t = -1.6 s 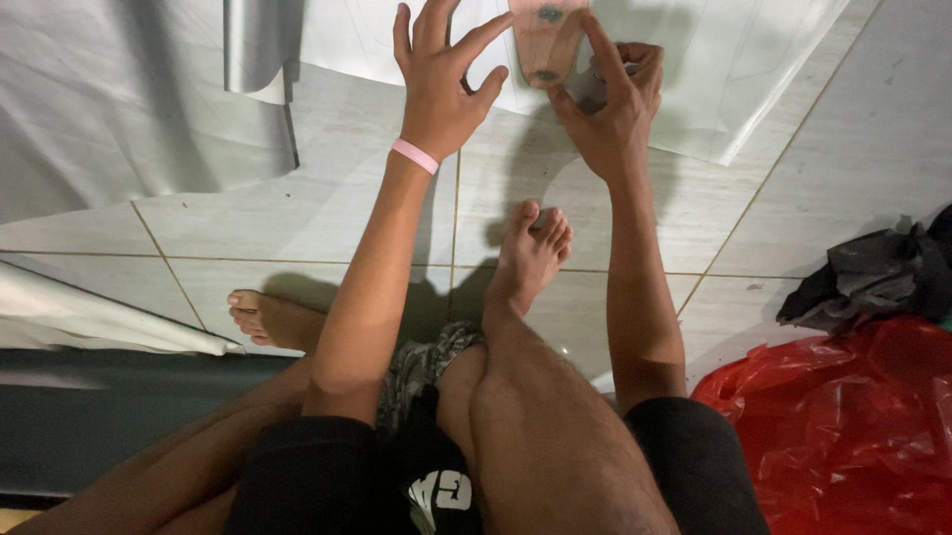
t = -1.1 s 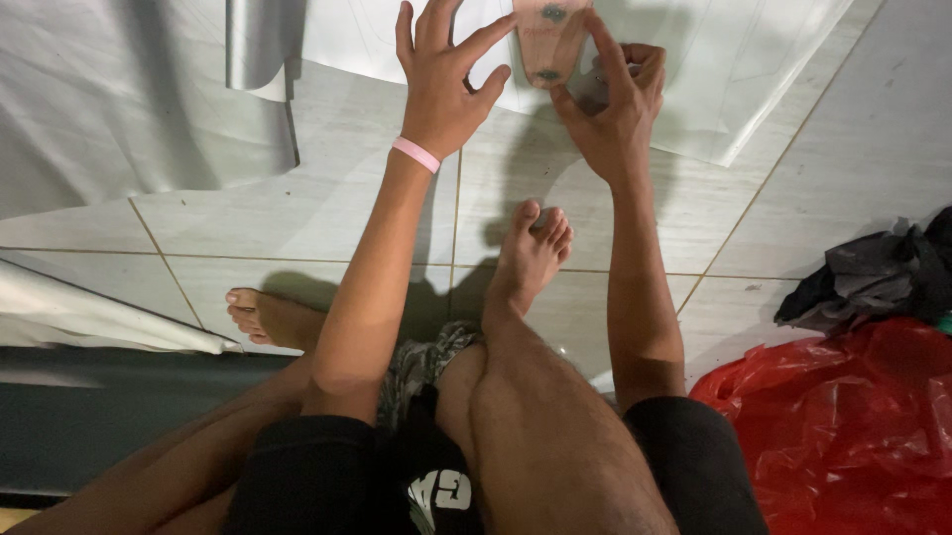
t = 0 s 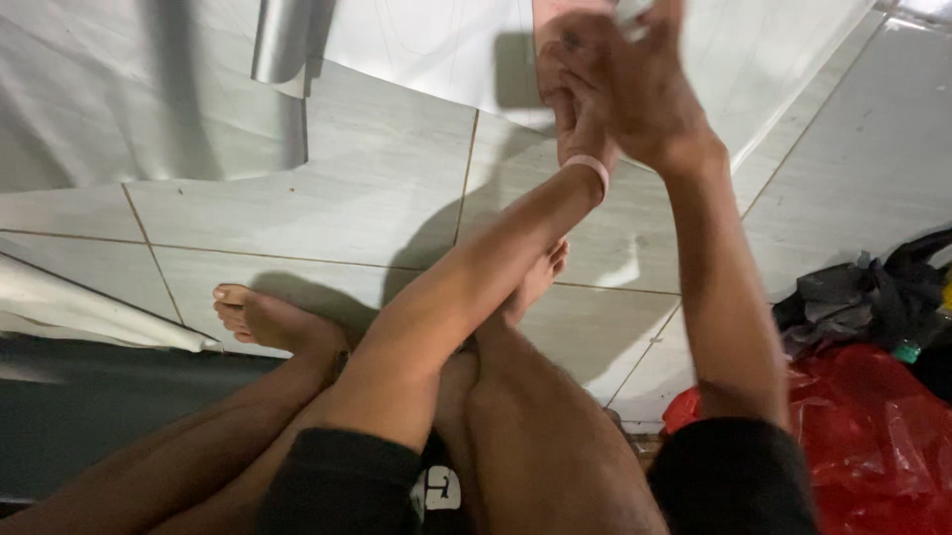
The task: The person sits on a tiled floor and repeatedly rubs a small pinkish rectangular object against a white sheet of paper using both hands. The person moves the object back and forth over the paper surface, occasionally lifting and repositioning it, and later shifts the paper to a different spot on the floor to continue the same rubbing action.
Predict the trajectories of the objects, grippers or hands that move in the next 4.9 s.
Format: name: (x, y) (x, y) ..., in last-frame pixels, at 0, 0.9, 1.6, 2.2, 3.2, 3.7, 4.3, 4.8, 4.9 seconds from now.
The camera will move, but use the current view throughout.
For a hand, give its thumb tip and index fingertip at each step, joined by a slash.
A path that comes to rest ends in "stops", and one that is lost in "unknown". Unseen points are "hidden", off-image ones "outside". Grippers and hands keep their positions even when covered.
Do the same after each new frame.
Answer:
pink tapered pattern template: (556, 37) (565, 25) (576, 41) (579, 44) (582, 35) (638, 102) (623, 100) (627, 94) (627, 92)
small thin marking pen: (632, 27) hidden (571, 125) (578, 100) (650, 43) (669, 140) hidden hidden hidden
left hand: (556, 84)/(577, 51) (556, 87)/(592, 50) (550, 83)/(569, 47) (542, 70)/(580, 18) (554, 78)/(600, 22) (621, 97)/(606, 34) (569, 137)/(579, 106) (570, 126)/(573, 111) (568, 126)/(576, 116)
right hand: (608, 74)/(598, 28) (609, 0)/outside (601, 134)/(585, 122) (617, 121)/(605, 112) (710, 79)/(685, 62) (668, 146)/(683, 122) (620, 169)/(645, 137) (622, 166)/(652, 141) (629, 161)/(650, 143)

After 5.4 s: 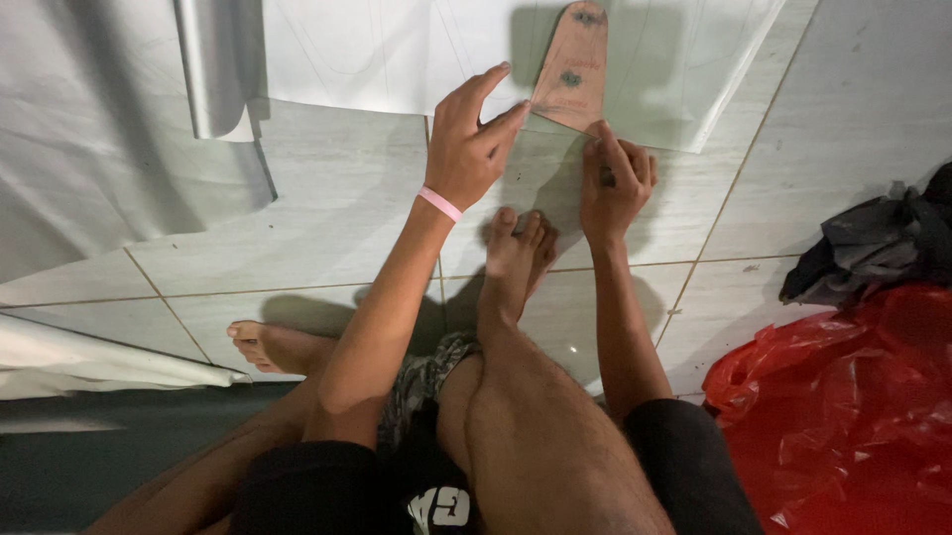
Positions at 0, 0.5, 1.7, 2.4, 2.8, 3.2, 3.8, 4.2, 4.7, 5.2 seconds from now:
pink tapered pattern template: (573, 70) (573, 69) (585, 52) (571, 52) (569, 56) (551, 75) (556, 73) (552, 67) (557, 75) (557, 75)
small thin marking pen: hidden hidden (704, 86) (645, 55) (608, 35) (555, 167) (584, 148) (567, 91) (578, 24) (576, 22)
left hand: (517, 123)/(529, 107) (514, 129)/(529, 106) (574, 104)/(592, 67) (562, 123)/(585, 99) (580, 107)/(580, 95) (534, 110)/(541, 102) (541, 104)/(551, 71) (540, 109)/(535, 33) stops
right hand: (590, 146)/(603, 127) (594, 148)/(602, 132) (753, 90)/(714, 88) (572, 107)/(566, 104) (650, 56)/(633, 50) (576, 189)/(563, 174) (614, 167)/(601, 150) (603, 110)/(585, 95) (634, 24)/(608, 25) (627, 20)/(606, 21)

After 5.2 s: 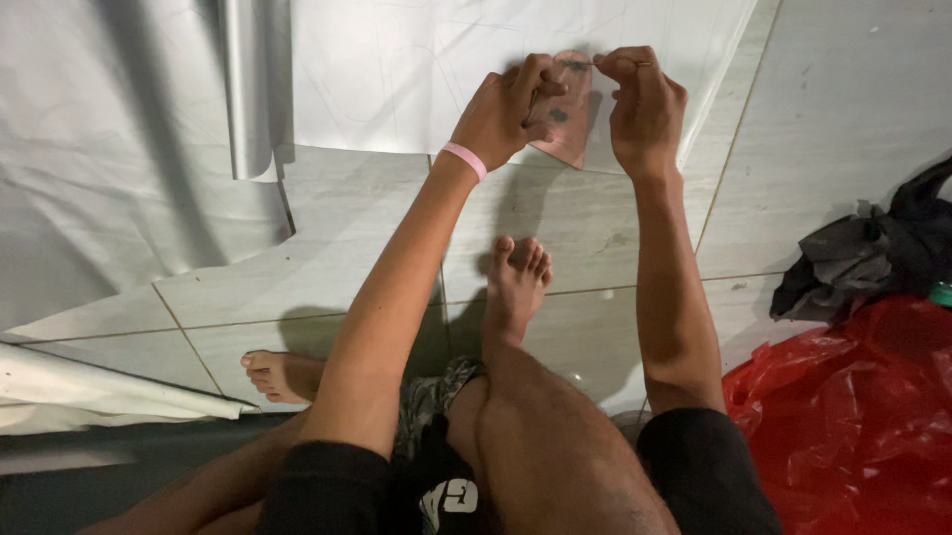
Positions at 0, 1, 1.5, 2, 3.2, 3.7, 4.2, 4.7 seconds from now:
pink tapered pattern template: (564, 110) (611, 162) (721, 275) stops
silver sheet with white backing: (364, 74) (336, 74) (370, 69) (247, 74) (229, 94) (263, 103) (168, 104) (150, 134)
small thin marking pen: (586, 62) (727, 65) (777, 57) hidden hidden hidden hidden hidden
left hand: (553, 132)/(549, 76) (581, 216)/(592, 180) (338, 101)/(327, 89) (126, 133)/(82, 117) (123, 196)/(73, 173) (224, 175)/(190, 140) (264, 203)/(258, 189) (209, 179)/(184, 160)
right hand: (631, 59)/(612, 60) (700, 66)/(715, 43) (728, 88)/(750, 50) (666, 94)/(695, 53) (398, 258)/(408, 232) (356, 206)/(344, 170) (340, 207)/(330, 159) (329, 198)/(311, 152)

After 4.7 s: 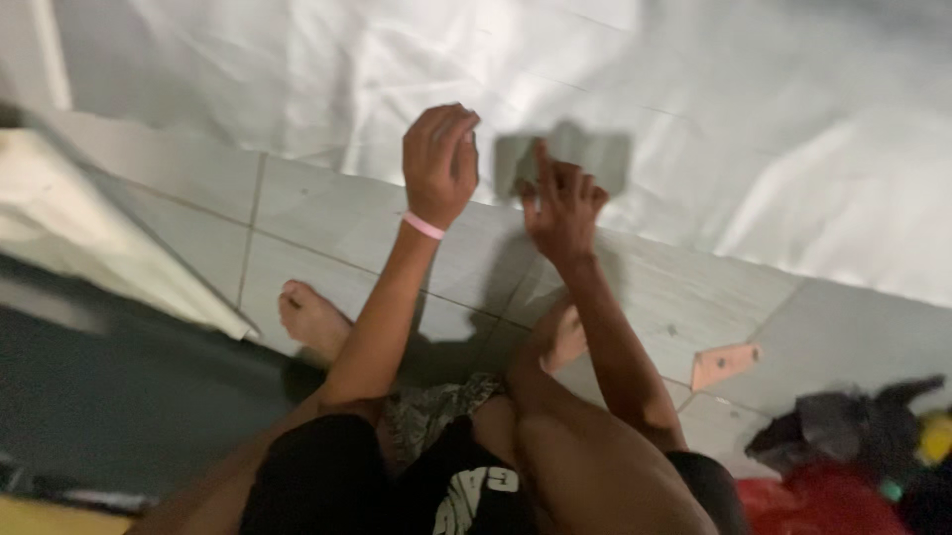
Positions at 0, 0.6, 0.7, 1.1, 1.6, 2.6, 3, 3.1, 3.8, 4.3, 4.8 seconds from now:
silver sheet with white backing: (521, 89) (777, 126) (797, 129) (888, 175) (873, 186) (779, 142) (672, 112) (664, 118) (640, 111) (683, 130) (678, 123)
left hand: (473, 137)/(474, 114) (521, 132)/(499, 82) (526, 130)/(503, 78) (514, 137)/(491, 79) (451, 139)/(431, 119) (502, 138)/(474, 94) (621, 246)/(606, 191) (620, 243)/(611, 205) (585, 197)/(575, 169) (631, 236)/(621, 192) (620, 189)/(609, 173)
right hand: (524, 190)/(543, 147) (710, 199)/(762, 171) (736, 209)/(791, 182) (822, 259)/(867, 237) (864, 281)/(912, 266) outside (920, 276)/outside (841, 262)/(939, 233) (831, 284)/(885, 294) outside (727, 241)/(717, 230)

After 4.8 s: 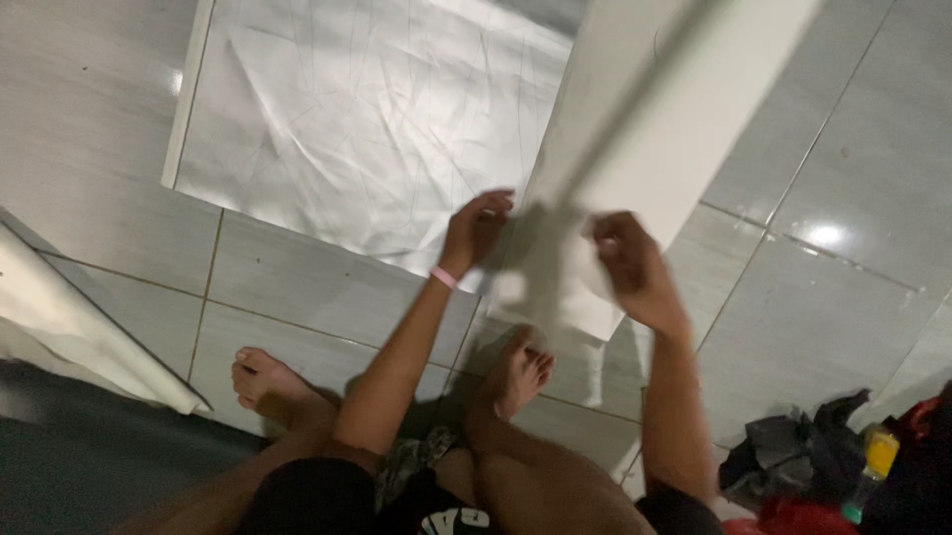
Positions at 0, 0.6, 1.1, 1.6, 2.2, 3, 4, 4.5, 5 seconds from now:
silver sheet with white backing: (506, 134) (550, 145) (588, 143) (564, 142) (577, 117) (790, 222) stops
silver sheet with white backing: hidden hidden hidden hidden hidden outside (350, 75) (385, 78) (426, 84)
left hand: (514, 206)/(511, 194) (547, 223)/(530, 190) (472, 185)/(447, 163) (494, 204)/(470, 155) (521, 204)/(483, 157) (179, 56)/(122, 19) (212, 61)/(160, 21) (335, 129)/(286, 87) (443, 161)/(407, 131)
right hand: (607, 252)/(600, 244) (684, 231)/(733, 232) (550, 223)/(570, 189) (598, 209)/(628, 193) (617, 213)/(621, 190) outside (479, 189)/(483, 195) (570, 170)/(610, 152) (552, 199)/(571, 174)

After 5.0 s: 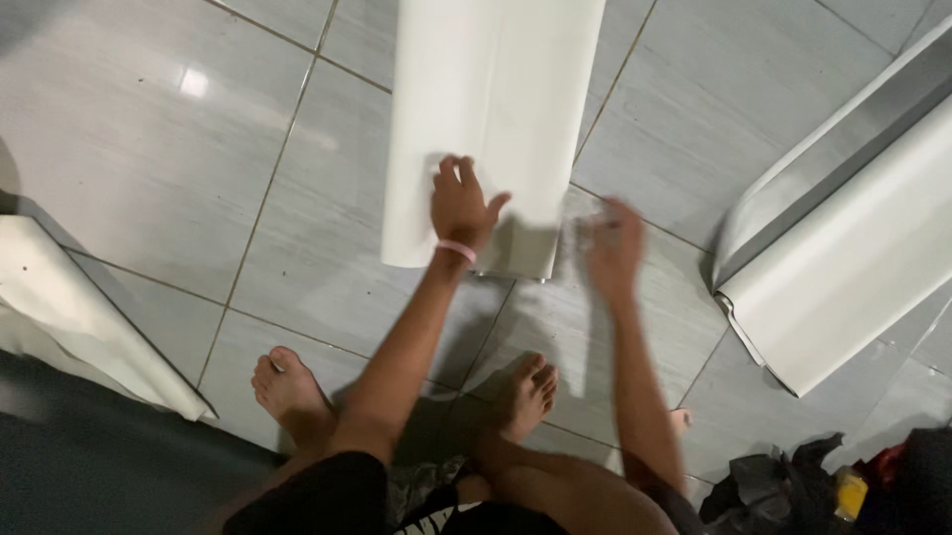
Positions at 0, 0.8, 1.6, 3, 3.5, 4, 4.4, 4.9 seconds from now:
pink tapered pattern template: (680, 421) (680, 421) (680, 421) (680, 421) (734, 414) (707, 410) (717, 288) (265, 46)
silver sheet with white backing: (848, 238) (848, 238) (926, 267) (866, 214) (774, 278) stops
silver sheet with white backing: (488, 119) (536, 140) (563, 139) (551, 156) (525, 169) (501, 176) stops
left hand: (500, 187)/(468, 160) (486, 184)/(483, 156) (470, 188)/(432, 140) (279, 181)/(254, 165) (435, 200)/(412, 165) (383, 249)/(378, 194) (224, 144)/(211, 107) (133, 98)/(109, 67)
right hand: (597, 224)/(615, 201) (669, 234)/(679, 239) (821, 310)/(860, 298) (781, 297)/(810, 275) (714, 399)/(770, 403) (684, 395)/(699, 407) (719, 282)/(715, 292) (311, 53)/(324, 34)

